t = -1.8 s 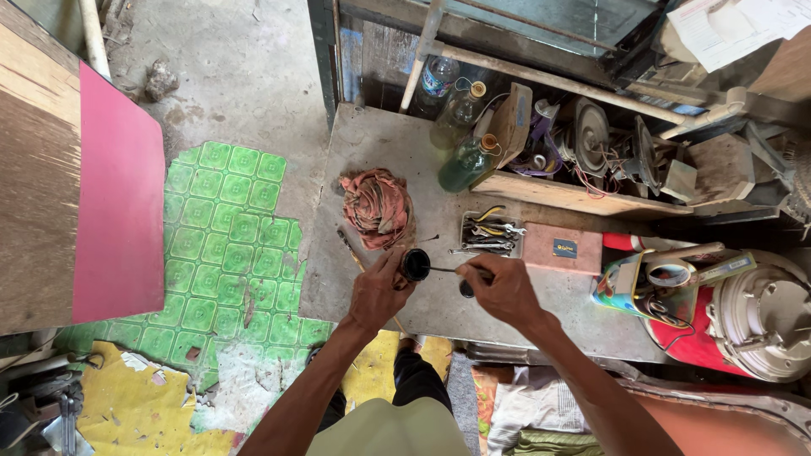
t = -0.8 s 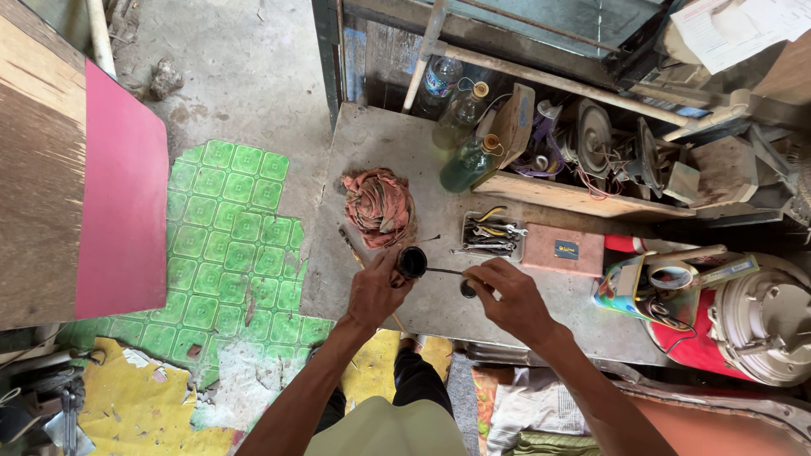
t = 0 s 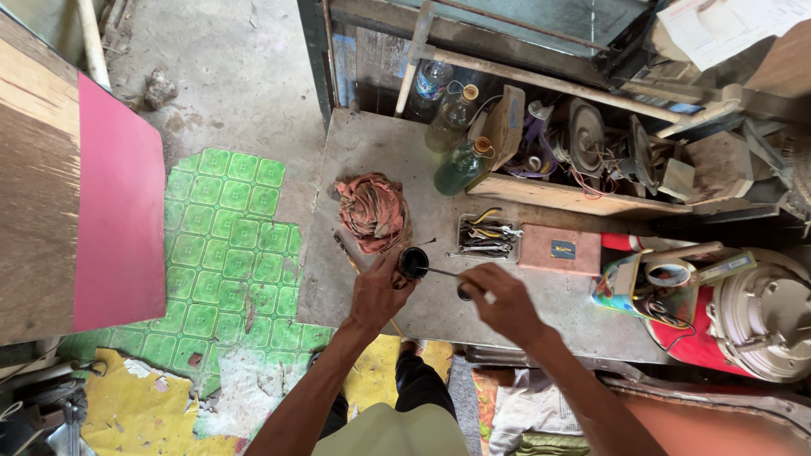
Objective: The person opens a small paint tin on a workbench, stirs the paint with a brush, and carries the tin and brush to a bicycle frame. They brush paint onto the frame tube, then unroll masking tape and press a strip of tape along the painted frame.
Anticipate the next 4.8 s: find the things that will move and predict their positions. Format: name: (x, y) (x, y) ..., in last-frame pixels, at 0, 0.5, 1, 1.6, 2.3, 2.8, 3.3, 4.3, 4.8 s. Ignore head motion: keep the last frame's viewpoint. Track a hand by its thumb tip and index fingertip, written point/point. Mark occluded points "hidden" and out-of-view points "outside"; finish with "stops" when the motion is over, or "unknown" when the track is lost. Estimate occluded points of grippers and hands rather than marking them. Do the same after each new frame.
small open tin of black paint: (412, 263) (414, 264) (418, 268) (421, 272) (427, 266) (422, 264) (400, 279) (294, 307) (209, 346)
small screwdriver: (456, 276) (470, 275) (471, 280) (478, 278) (472, 279) (485, 274) (491, 304) (484, 304) hidden
long wooden paintbrush: (356, 269) (356, 269) (356, 269) (356, 269) (356, 269) (356, 269) (356, 269) (354, 277) (299, 310)
left hand: (417, 283)/(402, 246) (417, 283)/(403, 246) (421, 286)/(409, 250) (423, 286)/(412, 253) (431, 285)/(417, 250) (427, 282)/(412, 248) (406, 297)/(390, 264) (308, 320)/(277, 295) (229, 353)/(186, 340)
right hand: (466, 287)/(463, 276) (477, 278)/(477, 277) (485, 272)/(480, 293) (493, 274)/(487, 296) (474, 285)/(477, 278) (489, 287)/(490, 278) (489, 308)/(487, 301) (358, 283)/(371, 270) (312, 277)/(309, 261)

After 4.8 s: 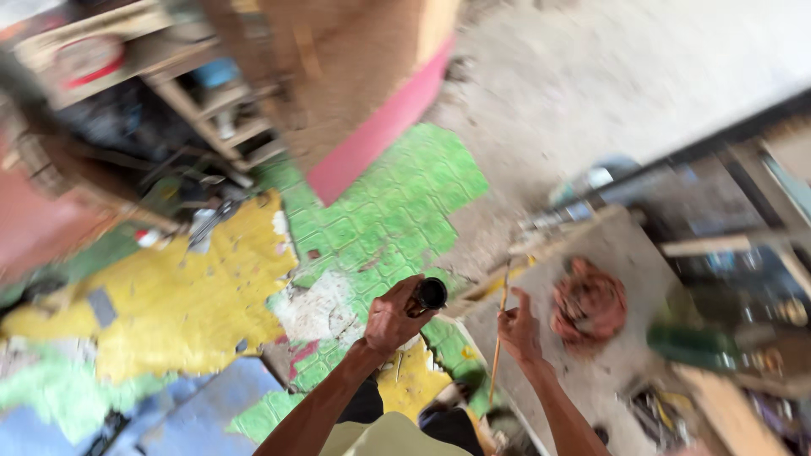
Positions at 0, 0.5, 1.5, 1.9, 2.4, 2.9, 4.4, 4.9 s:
small open tin of black paint: (430, 295) (340, 330) outside outside outside outside outside outside
long wooden paintbrush: (499, 332) (410, 293) outside outside outside outside outside outside
left hand: (436, 313)/(421, 276) (356, 341)/(316, 314) outside outside outside outside outside outside
right hand: (502, 309)/(510, 296) (412, 273)/(408, 261) outside outside outside outside outside outside

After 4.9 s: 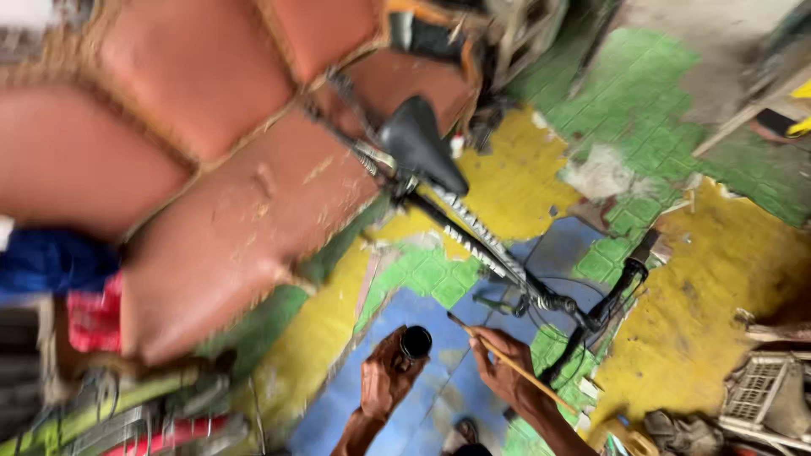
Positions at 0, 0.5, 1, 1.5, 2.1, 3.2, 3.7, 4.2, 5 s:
small open tin of black paint: (414, 343) (433, 282) (433, 280) (445, 298) (462, 306) stops
long wooden paintbrush: (513, 365) (506, 355) (473, 386) (451, 377) (484, 350) (480, 338) (477, 338) (475, 334) (486, 327)
left hand: (429, 357)/(406, 325) (440, 291)/(439, 259) (435, 292)/(443, 259) (445, 308)/(455, 283) (469, 314)/(475, 296) (462, 296)/(459, 290) (402, 315)/(400, 311) (409, 311)/(409, 311) (495, 275)/(487, 276)
right hand: (473, 339)/(475, 329) (486, 312)/(491, 304) (465, 337)/(474, 332) (456, 339)/(461, 338) (482, 322)/(483, 322) (474, 314)/(477, 315) (472, 316)/(475, 316) (471, 314)/(474, 314) (482, 304)/(478, 302)

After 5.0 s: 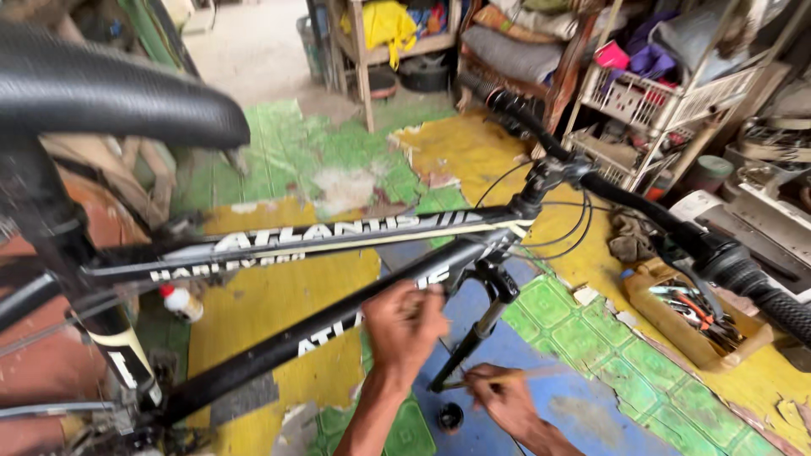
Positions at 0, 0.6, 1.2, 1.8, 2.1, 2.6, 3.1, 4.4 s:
long wooden paintbrush: (509, 377) (579, 351) (573, 345) (569, 336) (576, 335) (579, 330) (569, 344) (639, 317)
small crumpled reddish-brown rag: (412, 308) (346, 296) (339, 294) (340, 296) (339, 297) (340, 296) (340, 297) (390, 306)
left hand: (434, 288)/(427, 308) (346, 252)/(342, 257) (328, 251)/(324, 272) (329, 252)/(327, 273) (326, 252)/(324, 267) (328, 251)/(326, 271) (327, 251)/(325, 273) (396, 274)/(381, 293)
right hand: (461, 367)/(455, 374) (493, 275)/(492, 266) (484, 266)/(484, 261) (480, 260)/(479, 255) (489, 260)/(487, 255) (491, 256)/(488, 253) (483, 264)/(488, 254) (535, 265)/(535, 267)

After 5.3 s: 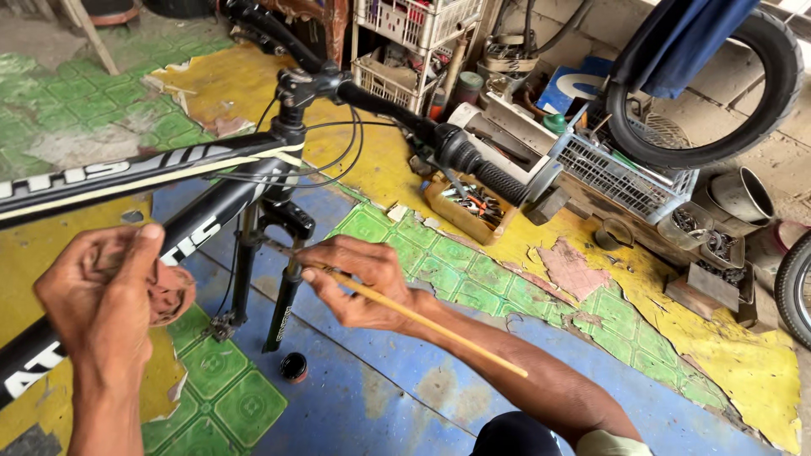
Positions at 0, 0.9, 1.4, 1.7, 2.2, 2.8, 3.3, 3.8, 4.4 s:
long wooden paintbrush: (395, 308) (369, 267) (354, 251) (347, 252) (340, 256) (348, 251) (341, 253) (354, 247) (349, 248)
small crumpled reddish-brown rag: (152, 281) (128, 240) (102, 245) stops
left hand: (151, 235)/(144, 234) (156, 206)/(150, 211) (125, 208)/(144, 234) (127, 208)/(146, 234) stops
right hand: (310, 272)/(303, 260) (262, 210)/(264, 197) (255, 203)/(252, 190) (252, 209)/(248, 194) (246, 210)/(238, 197) (253, 207)/(246, 191) (245, 208)/(238, 194) (257, 201)/(252, 187) (252, 204)/(249, 189)

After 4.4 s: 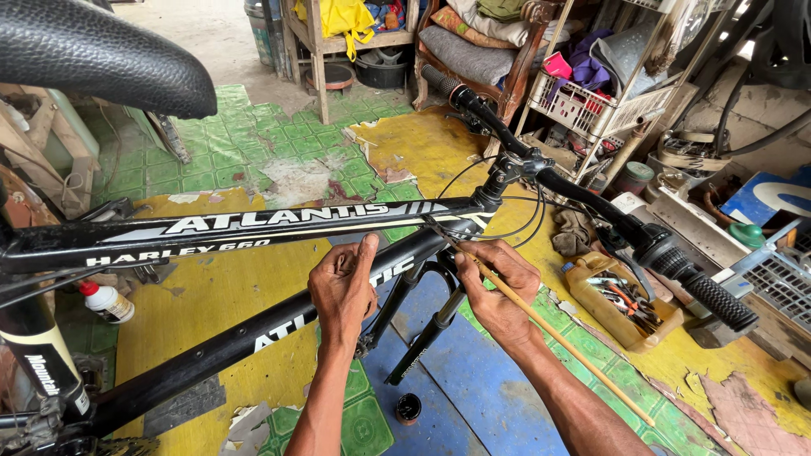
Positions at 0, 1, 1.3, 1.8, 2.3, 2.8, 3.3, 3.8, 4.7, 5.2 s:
long wooden paintbrush: (539, 320) (546, 311) (554, 310) (561, 304) (562, 308) (558, 307) (562, 307) (575, 304) (461, 381) (430, 388)
left hand: (371, 240)/(370, 260) (371, 241)/(370, 264) (371, 241)/(370, 261) (371, 242)/(370, 262) (371, 243)/(369, 261) (371, 243)/(369, 262) (371, 244)/(369, 262) (371, 244)/(370, 262) (378, 248)/(369, 272) (380, 252)/(366, 279)
right hand: (460, 257)/(462, 244) (464, 251)/(465, 241) (473, 250)/(474, 242) (481, 245)/(482, 238) (481, 245)/(480, 239) (479, 249)/(478, 242) (483, 245)/(482, 239) (488, 242)/(487, 238) (415, 400)/(416, 399) (388, 393)/(391, 391)

